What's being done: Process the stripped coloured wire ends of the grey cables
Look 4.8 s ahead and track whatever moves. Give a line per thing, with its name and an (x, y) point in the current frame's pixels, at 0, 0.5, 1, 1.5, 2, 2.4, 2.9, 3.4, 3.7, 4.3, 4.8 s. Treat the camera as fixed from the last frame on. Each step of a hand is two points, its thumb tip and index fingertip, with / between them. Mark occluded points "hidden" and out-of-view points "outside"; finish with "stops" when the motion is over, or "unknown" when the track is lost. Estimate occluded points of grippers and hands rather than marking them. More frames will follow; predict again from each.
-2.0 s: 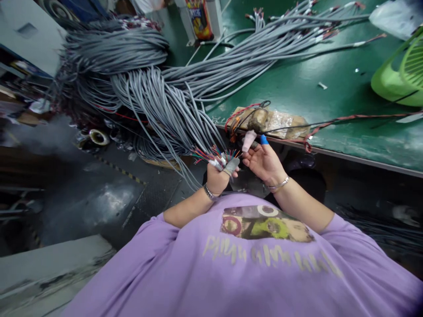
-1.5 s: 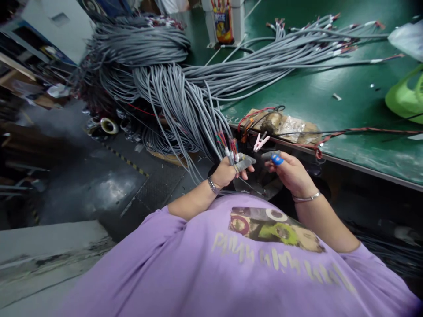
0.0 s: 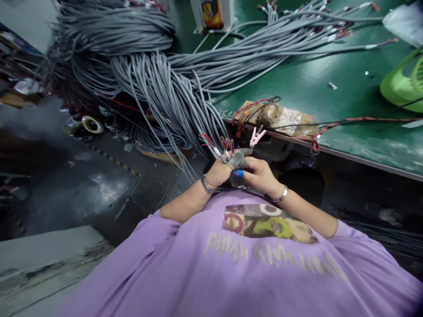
left hand: (244, 155)/(249, 153) (243, 154)/(243, 157) (254, 164)/(243, 170) (241, 150)/(236, 160) (247, 160)/(238, 165) (244, 158)/(239, 165) (242, 158)/(234, 165) (243, 157)/(236, 165) (241, 154)/(235, 162) (242, 160)/(235, 165) (245, 170)/(238, 173)
right hand: (234, 173)/(234, 171) (247, 157)/(249, 156) (244, 155)/(248, 156) (238, 163)/(242, 166) (243, 157)/(244, 153) (242, 156)/(244, 154) (253, 148)/(252, 155) (242, 155)/(247, 158) (243, 158)/(249, 162) (256, 156)/(251, 157) (243, 157)/(247, 158)

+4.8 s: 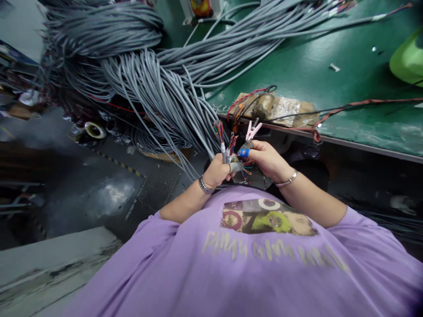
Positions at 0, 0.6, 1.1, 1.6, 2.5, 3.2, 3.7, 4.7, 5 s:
bunch of grey cables with coloured wire ends: (227, 155) (229, 156) (227, 154) (219, 146) (225, 139) (222, 143) (224, 144) (223, 146) (222, 148)
left hand: (243, 166)/(235, 170) (243, 169)/(237, 172) (243, 166)/(235, 170) (242, 159)/(235, 163) (246, 153)/(239, 155) (247, 150)/(239, 158) stops
right hand: (240, 153)/(243, 154) (238, 154)/(242, 156) (246, 153)/(244, 147) (263, 123)/(254, 138) (268, 113)/(248, 128) (261, 116)/(248, 128) (265, 113)/(247, 128) (262, 110)/(246, 127) (267, 113)/(248, 129)

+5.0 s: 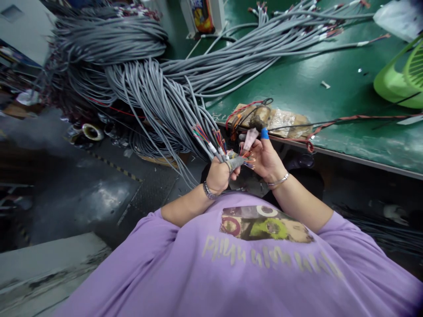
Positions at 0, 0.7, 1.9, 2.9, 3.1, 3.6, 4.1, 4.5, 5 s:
left hand: (246, 158)/(237, 167) (245, 155)/(237, 164) (242, 152)/(235, 161) (244, 153)/(236, 162) (242, 154)/(235, 162) (240, 156)/(233, 165) (242, 151)/(234, 161) (242, 152)/(235, 162) (238, 158)/(232, 167)
right hand: (264, 123)/(246, 138) (260, 125)/(245, 138) (257, 124)/(246, 135) (255, 126)/(246, 137) (256, 125)/(246, 136) (263, 124)/(245, 138) (257, 125)/(246, 136) (255, 126)/(245, 135) (257, 140)/(245, 153)

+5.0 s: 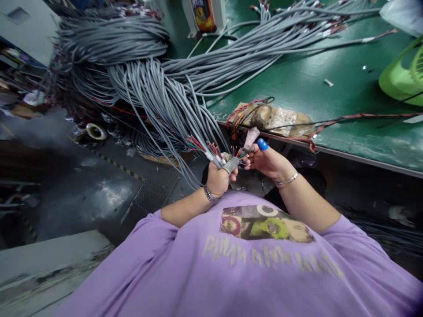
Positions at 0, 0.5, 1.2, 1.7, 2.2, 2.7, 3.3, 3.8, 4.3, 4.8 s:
bunch of grey cables with coloured wire ends: (217, 160) (234, 164) (225, 164) (219, 162) (211, 159) (219, 153) (222, 151) (219, 158) (220, 152) (222, 151)
left hand: (238, 157)/(233, 166) (254, 170)/(244, 175) (247, 168)/(242, 175) (242, 163)/(238, 168) (234, 156)/(231, 163) (245, 155)/(239, 160) (248, 157)/(239, 161) (246, 159)/(239, 164) (247, 153)/(238, 160) (249, 156)/(240, 162)
right hand: (258, 139)/(245, 153) (242, 159)/(243, 161) (238, 159)/(242, 162) (235, 157)/(241, 160) (248, 148)/(246, 157) (258, 129)/(252, 143) (264, 120)/(247, 136) (261, 121)/(248, 137) (257, 123)/(248, 137) (264, 122)/(248, 138)

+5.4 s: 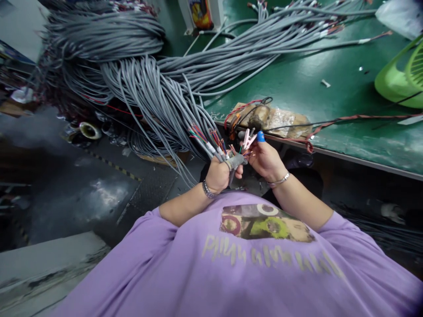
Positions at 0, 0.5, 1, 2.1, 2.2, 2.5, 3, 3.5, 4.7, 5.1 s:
left hand: (247, 155)/(239, 162) (245, 154)/(238, 162) (246, 155)/(237, 164) (247, 154)/(239, 162) (248, 154)/(239, 163) (246, 155)/(238, 162) (244, 154)/(238, 161) (244, 154)/(237, 161) (246, 156)/(238, 162) (239, 158)/(234, 164)

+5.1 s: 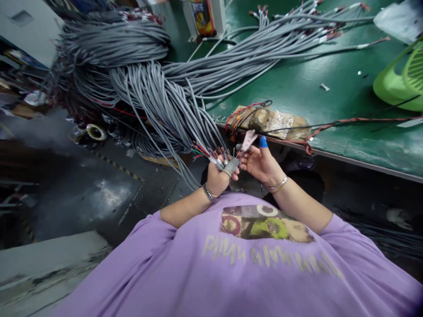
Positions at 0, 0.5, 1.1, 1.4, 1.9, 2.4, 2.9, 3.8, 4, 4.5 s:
bunch of grey cables with coloured wire ends: (220, 164) (229, 168) (224, 164) (221, 162) (218, 154) (223, 152) (220, 154) (221, 155) (222, 154) (219, 159)
left hand: (239, 159)/(235, 165) (251, 173)/(240, 175) (245, 168)/(238, 172) (243, 163)/(238, 169) (244, 154)/(240, 160) (247, 154)/(241, 160) (244, 157)/(240, 161) (245, 154)/(240, 162) (244, 154)/(239, 162) (242, 160)/(239, 165)
right hand: (261, 137)/(243, 150) (238, 163)/(238, 163) (239, 164)/(241, 162) (241, 160)/(245, 161) (257, 131)/(247, 147) (261, 124)/(245, 139) (266, 126)/(241, 141) (258, 132)/(248, 145) (257, 127)/(244, 139) (265, 131)/(249, 146)

